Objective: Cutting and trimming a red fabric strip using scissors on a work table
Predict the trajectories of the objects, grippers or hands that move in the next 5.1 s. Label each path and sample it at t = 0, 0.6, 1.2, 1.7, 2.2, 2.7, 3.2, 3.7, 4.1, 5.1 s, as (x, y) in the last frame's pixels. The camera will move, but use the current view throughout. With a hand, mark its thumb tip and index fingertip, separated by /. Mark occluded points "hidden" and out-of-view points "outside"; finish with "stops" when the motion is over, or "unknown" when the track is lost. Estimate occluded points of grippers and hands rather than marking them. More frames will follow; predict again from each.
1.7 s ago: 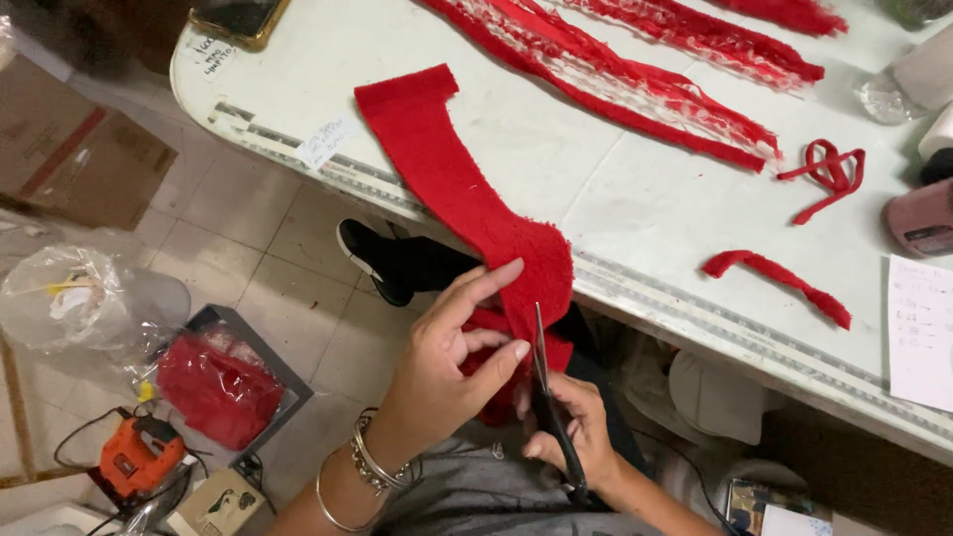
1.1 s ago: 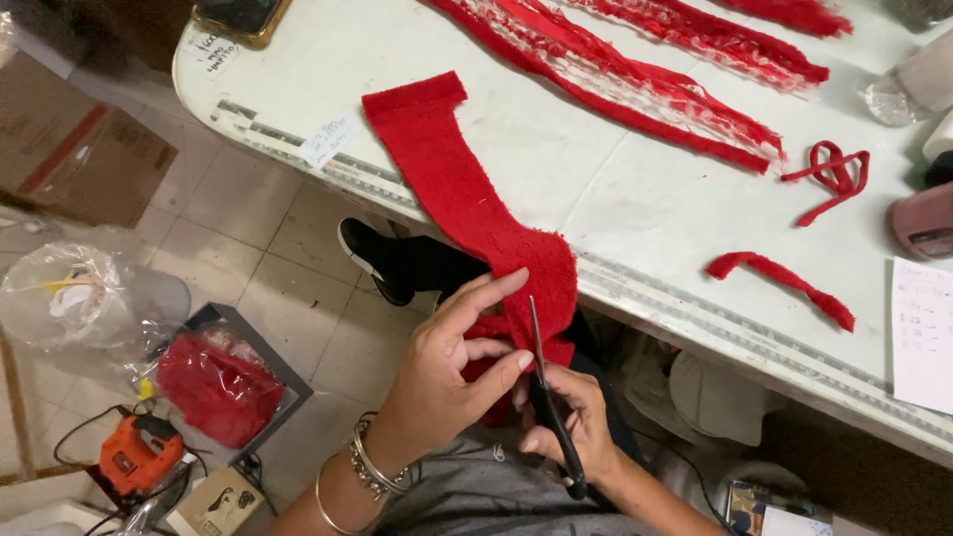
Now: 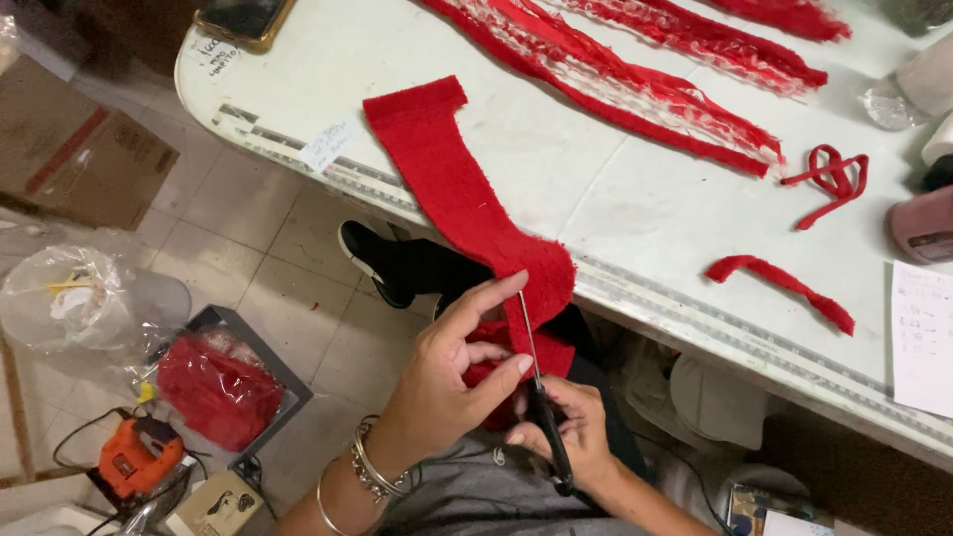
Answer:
wide red fabric strip: (515, 264) (516, 265) (515, 266) (516, 262) (514, 268) (521, 276) (523, 275) stops
left hand: (526, 356)/(526, 275) (514, 351)/(524, 278) (517, 359)/(524, 285) (521, 357)/(524, 273) (510, 332)/(510, 264) (514, 347)/(515, 268) (514, 350)/(517, 268) (513, 351)/(515, 268) (511, 339)/(508, 264) (512, 348)/(514, 262)
right hand: (505, 433)/(521, 413) (527, 449)/(519, 417) (518, 443)/(518, 418) (511, 437)/(519, 418) (501, 435)/(517, 416) (520, 442)/(512, 406) (507, 432)/(512, 404) (500, 427)/(512, 410) (495, 424)/(513, 405) (511, 427)/(508, 402)

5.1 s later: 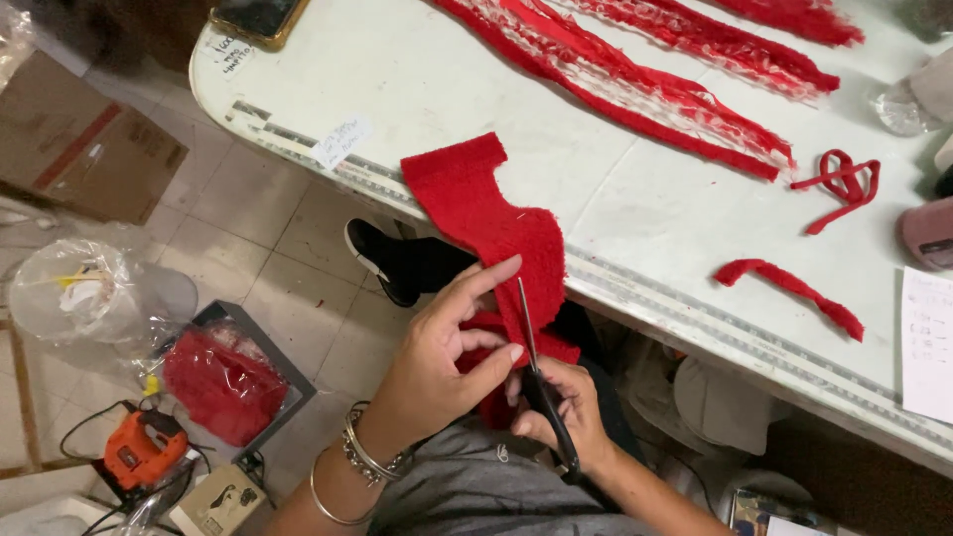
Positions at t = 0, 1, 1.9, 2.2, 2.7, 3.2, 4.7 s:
left hand: (519, 349)/(523, 263) (513, 330)/(512, 252) (521, 351)/(523, 264) (521, 353)/(522, 265) (518, 353)/(523, 262) (511, 326)/(513, 251) (516, 346)/(525, 263)
right hand: (517, 428)/(514, 403) (500, 424)/(513, 400) (511, 431)/(514, 401) (509, 429)/(515, 403) (502, 427)/(516, 407) stops

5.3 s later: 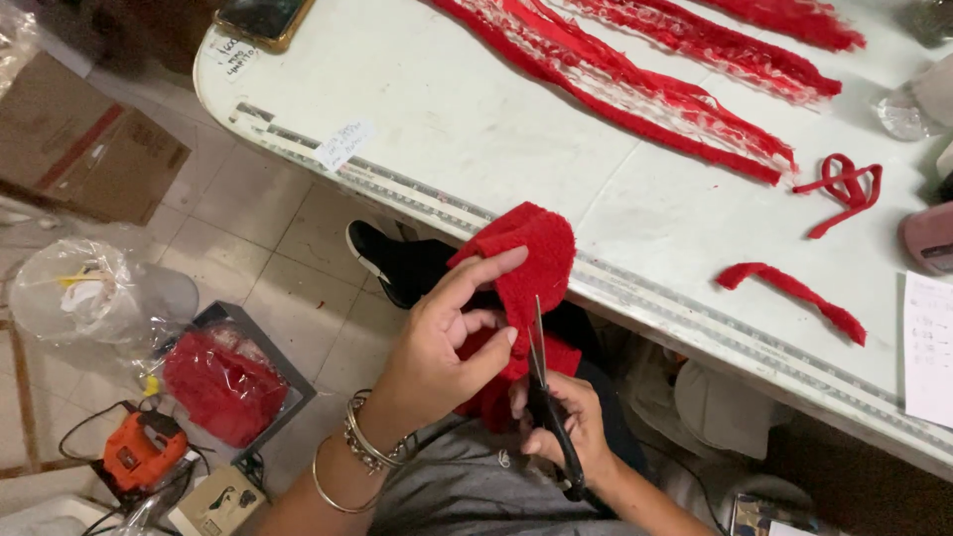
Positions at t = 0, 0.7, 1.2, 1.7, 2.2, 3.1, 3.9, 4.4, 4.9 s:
wide red fabric strip: (535, 287) (548, 300) (544, 295) (537, 290) (550, 299) (548, 296) (543, 296) (553, 302) (549, 302)
left hand: (514, 329)/(528, 251) (520, 350)/(547, 273) (522, 351)/(546, 272) (514, 324)/(528, 247) (528, 349)/(549, 269) (526, 351)/(550, 271) (527, 344)/(547, 264) (530, 354)/(557, 276) (528, 354)/(556, 274)
right hand: (525, 445)/(518, 411) (525, 444)/(523, 416) (513, 434)/(520, 413) (507, 436)/(520, 412) (532, 446)/(522, 409) (516, 439)/(522, 417) (534, 451)/(524, 416) (526, 443)/(526, 413) (516, 437)/(525, 416)

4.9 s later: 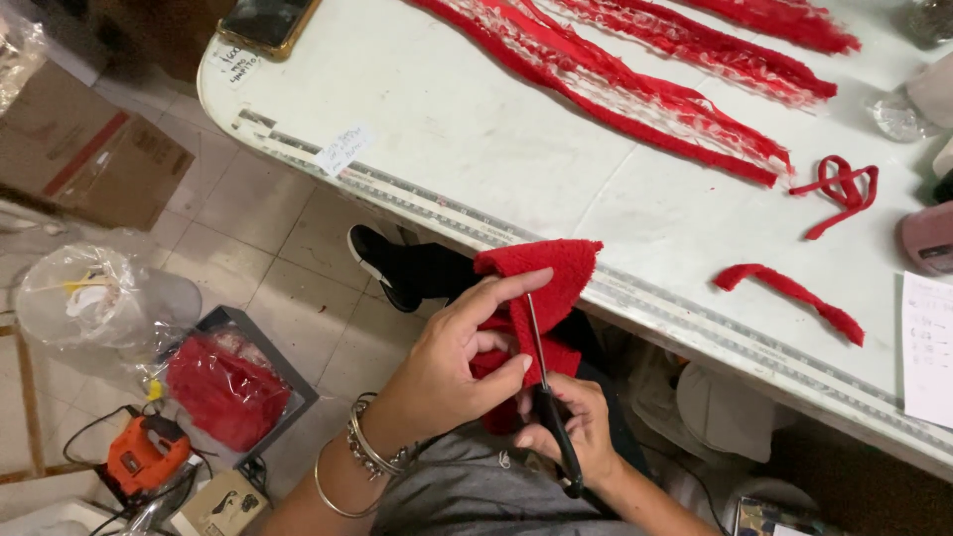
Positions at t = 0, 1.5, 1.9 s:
black-handled scissors: (546, 399) (554, 379) (545, 385)
left hand: (526, 356)/(553, 276) (553, 330)/(565, 289) (425, 264)/(424, 245)
right hand: (516, 438)/(525, 417) (538, 418)/(540, 384) (533, 423)/(533, 390)

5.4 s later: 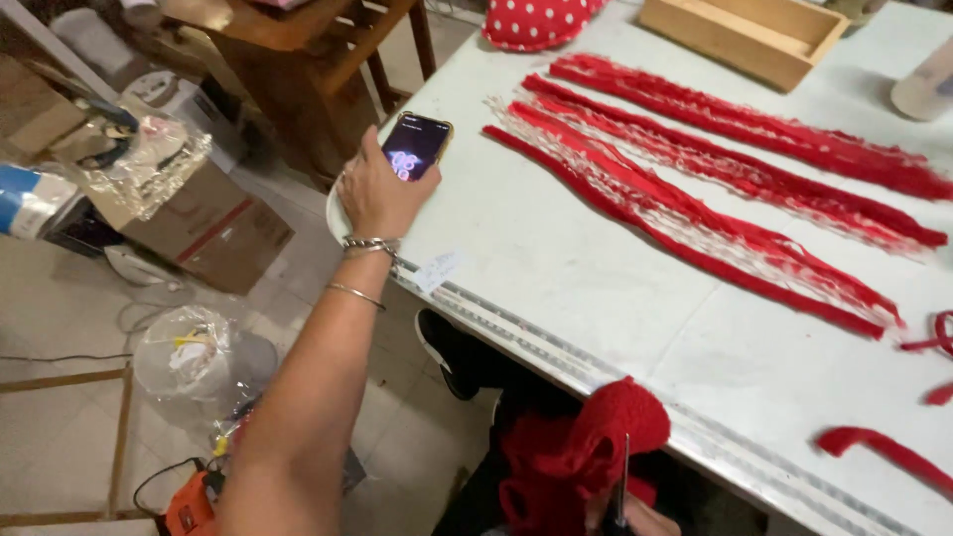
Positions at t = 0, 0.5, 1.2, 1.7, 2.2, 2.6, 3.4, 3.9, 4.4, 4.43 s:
wide red fabric strip: (588, 447) (598, 445) (619, 469) (614, 489) (595, 482) (588, 479) (601, 455) (604, 461) (617, 471) (617, 471)
black-handled scissors: (619, 509) (622, 528) outside outside outside outside (613, 535) outside stops
smartphone in yellowish case: (408, 153) (436, 152) (416, 226) stops
left hand: (433, 168)/(372, 128) (477, 140)/(455, 116) (596, 479)/(601, 419) (582, 488)/(614, 431) (561, 449)/(591, 423) (546, 438)/(578, 429) (576, 449)/(586, 388) (593, 481)/(604, 398) (608, 504)/(617, 419) (608, 505)/(617, 418)
right hand: (600, 501)/(584, 523) outside/(599, 531) outside outside outside outside outside outside outside outside

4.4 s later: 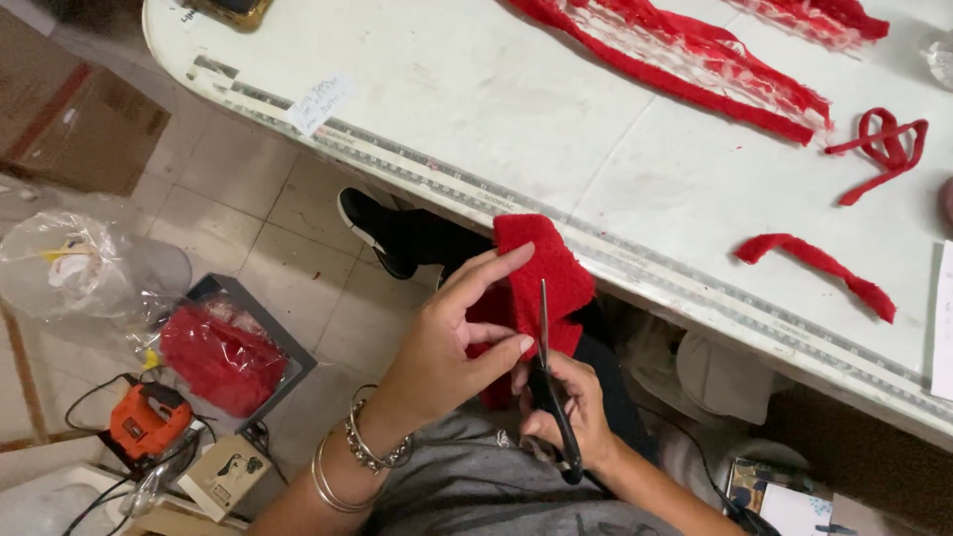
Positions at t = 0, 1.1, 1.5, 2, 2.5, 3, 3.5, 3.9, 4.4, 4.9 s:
wide red fabric strip: (533, 304) (536, 303) (537, 308) (542, 315) (542, 316) (543, 319) (546, 323) (543, 326) (530, 339) (524, 340)
black-handled scissors: (545, 384) (545, 374) (551, 381) (554, 377) (552, 374) (556, 377) (561, 376) (555, 377) (577, 394) (574, 394)
left hand: (525, 339)/(532, 249) (528, 340)/(536, 250) (532, 355)/(539, 253) (538, 366)/(544, 265) (539, 362)/(543, 256) (540, 372)/(546, 261) (542, 390)/(550, 274) (546, 340)/(545, 279) (514, 339)/(525, 307) (520, 350)/(518, 303)
right hand: (527, 428)/(519, 389) (511, 412)/(524, 395) (528, 423)/(525, 400) (528, 418)/(527, 391) (521, 410)/(525, 390) (531, 421)/(529, 384) (533, 416)/(531, 388) (531, 423)/(529, 403) (571, 449)/(561, 426) (576, 447)/(557, 423)

